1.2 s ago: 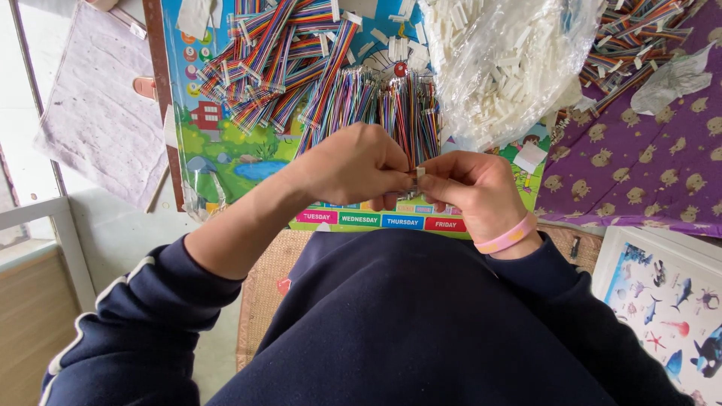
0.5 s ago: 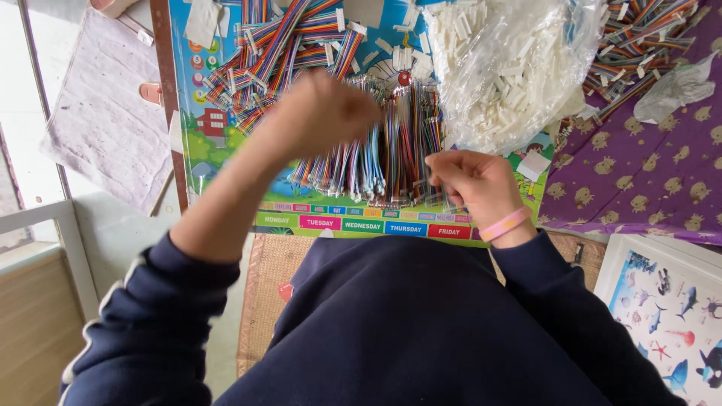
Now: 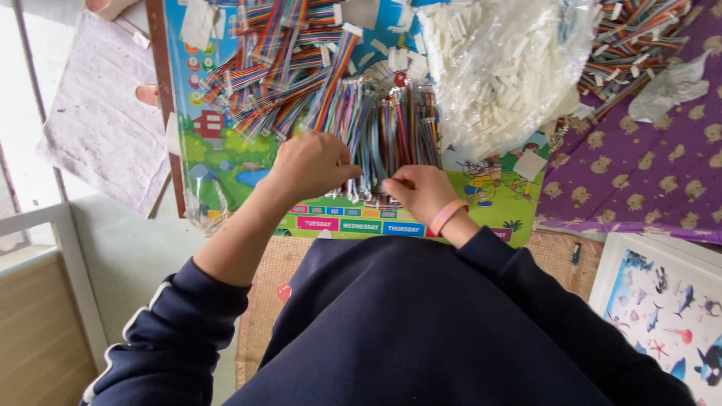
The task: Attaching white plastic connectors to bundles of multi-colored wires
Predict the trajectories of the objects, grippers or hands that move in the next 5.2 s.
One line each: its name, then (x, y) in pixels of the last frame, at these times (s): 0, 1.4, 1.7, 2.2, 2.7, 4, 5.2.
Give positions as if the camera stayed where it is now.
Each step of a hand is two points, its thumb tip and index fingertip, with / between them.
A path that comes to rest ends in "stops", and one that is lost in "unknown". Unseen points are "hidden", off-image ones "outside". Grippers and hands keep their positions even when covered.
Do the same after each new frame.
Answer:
multi-colored ribbon wire bundle: hidden (512, 159) (429, 139) (413, 138) (395, 185) (400, 213) (377, 184)
left hand: (362, 170)/(344, 174) (370, 134)/(391, 140) (458, 187)/(457, 180) (425, 164)/(417, 190) (431, 125)/(429, 148) (440, 181)/(431, 195) (409, 142)/(417, 152)
right hand: (383, 180)/(390, 190) (532, 199)/(532, 218) (451, 197)/(447, 204) (418, 203)/(428, 220) (448, 185)/(446, 210) (429, 143)/(429, 158) (449, 160)/(432, 120)

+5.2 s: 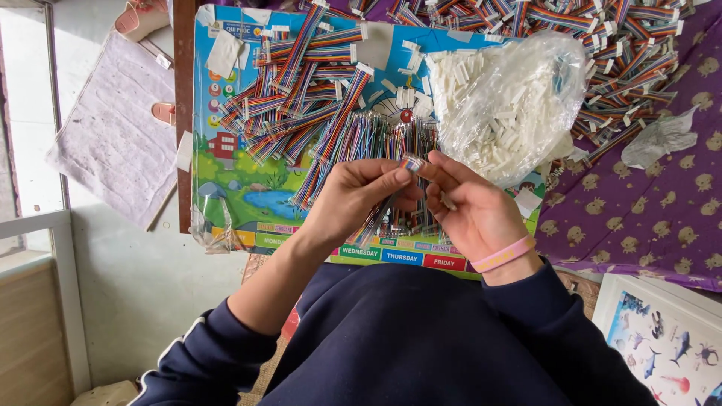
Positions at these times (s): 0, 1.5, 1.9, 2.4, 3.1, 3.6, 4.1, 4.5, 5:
multi-colored ribbon wire bundle: (378, 211) (362, 236) (362, 235) (362, 235) (354, 234) (357, 238) (358, 250) (372, 236) (399, 202)
small white plastic connector: (448, 202) (426, 213) (429, 216) (430, 219) (425, 216) (426, 220) (430, 209) (417, 217) (422, 198)
left hand: (410, 174)/(418, 184) (406, 231)/(411, 235) (410, 233)/(413, 236) (412, 234)/(413, 239) (408, 235)/(410, 238) (411, 235)/(412, 238) (424, 218)/(424, 235) (409, 227)/(406, 246) (415, 209)/(407, 229)
right hand: (448, 193)/(433, 154) (437, 216)/(422, 205) (441, 218)/(427, 205) (443, 220)/(428, 208) (432, 220)/(423, 211) (432, 220)/(427, 216) (433, 209)/(431, 205) (414, 224)/(415, 219) (425, 198)/(424, 194)

